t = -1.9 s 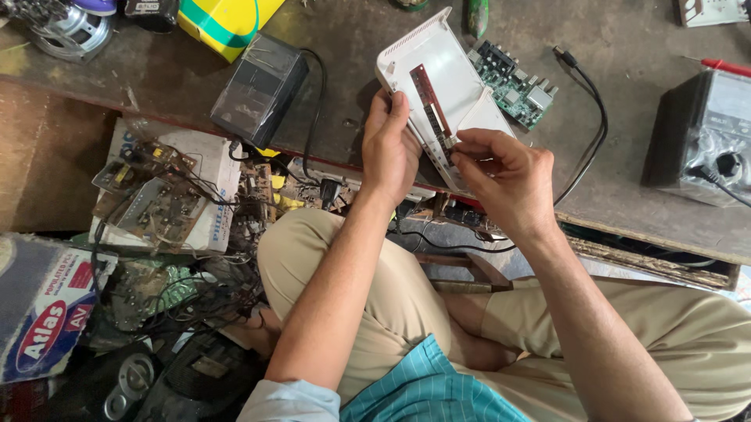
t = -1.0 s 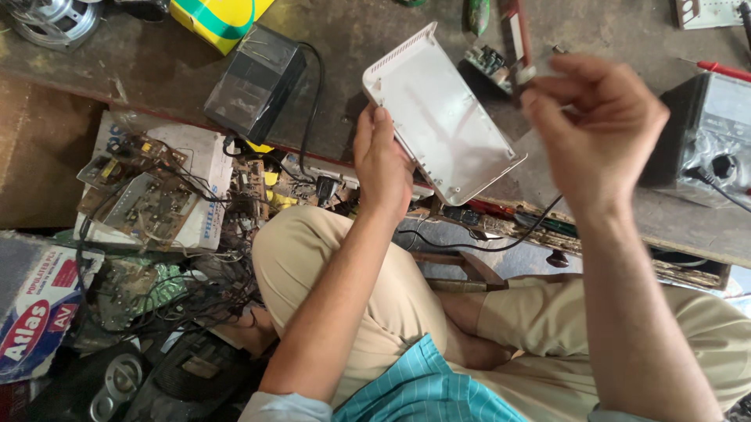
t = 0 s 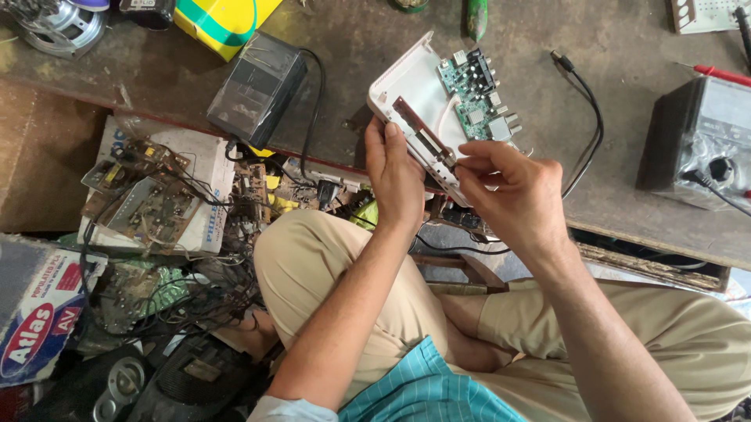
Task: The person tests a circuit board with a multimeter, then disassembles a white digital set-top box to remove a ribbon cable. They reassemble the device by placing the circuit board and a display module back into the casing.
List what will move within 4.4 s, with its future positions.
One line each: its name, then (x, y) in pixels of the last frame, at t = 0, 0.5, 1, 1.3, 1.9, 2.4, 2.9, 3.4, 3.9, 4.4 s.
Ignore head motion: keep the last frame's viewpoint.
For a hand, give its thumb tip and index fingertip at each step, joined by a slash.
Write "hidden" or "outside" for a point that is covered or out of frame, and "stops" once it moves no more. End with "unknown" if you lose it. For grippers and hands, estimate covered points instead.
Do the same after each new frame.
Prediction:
white plastic set-top box casing: (437, 115) (438, 115) (438, 114) (435, 112) (437, 109) (431, 117) (433, 120) (433, 120) (437, 125) (478, 140)
narrow display module board: (424, 132) (424, 140) (422, 144) (419, 145) (416, 146) (413, 146) (419, 155) (417, 155) (407, 156) (450, 173)
green main circuit board: (479, 98) (479, 99) (480, 100) (478, 100) (483, 99) (472, 104) (468, 105) (465, 107) (467, 106) (493, 103)
left hand: (389, 127)/(391, 104) (390, 129)/(390, 106) (390, 129)/(391, 107) (388, 128)/(389, 107) (411, 120)/(397, 103) (406, 117)/(392, 102) (402, 120)/(389, 101) (404, 121)/(391, 102) (395, 119)/(390, 102) (447, 163)/(417, 121)
right hand: (464, 171)/(464, 148) (462, 179)/(463, 154) (460, 181)/(458, 154) (455, 182)/(446, 157) (451, 187)/(430, 161) (473, 196)/(478, 162) (455, 218)/(465, 178) (449, 215)/(453, 184) (465, 223)/(523, 188) (494, 224)/(545, 170)

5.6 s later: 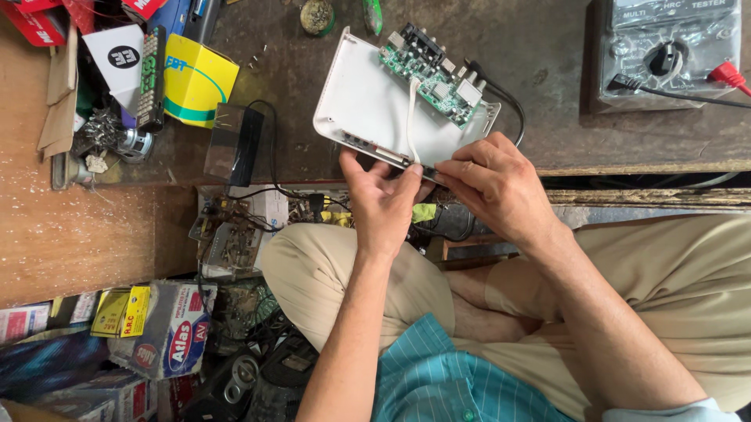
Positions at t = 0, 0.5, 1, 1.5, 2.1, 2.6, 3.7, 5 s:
white plastic set-top box casing: (401, 108) (401, 107) (402, 102) (396, 98) (408, 106) (406, 110) (415, 95) (436, 130)
narrow display module board: (388, 154) (387, 155) (388, 151) (379, 142) (388, 146) (387, 147) (391, 139) (441, 141)
green main circuit board: (432, 77) (432, 75) (435, 71) (419, 50) (444, 76) (443, 83) (464, 68) (440, 111)
left hand: (415, 168)/(363, 134) (414, 169)/(365, 133) (415, 168)/(359, 127) (403, 154)/(366, 116) (434, 171)/(399, 134) (432, 175)/(403, 141) (439, 167)/(401, 126) (426, 153)/(328, 109)
right hand: (443, 182)/(441, 166) (442, 178)/(442, 166) (442, 178)/(440, 167) (472, 173)/(492, 125) (456, 184)/(468, 136) (455, 186)/(466, 149) (452, 182)/(473, 125) (528, 117)/(485, 120)

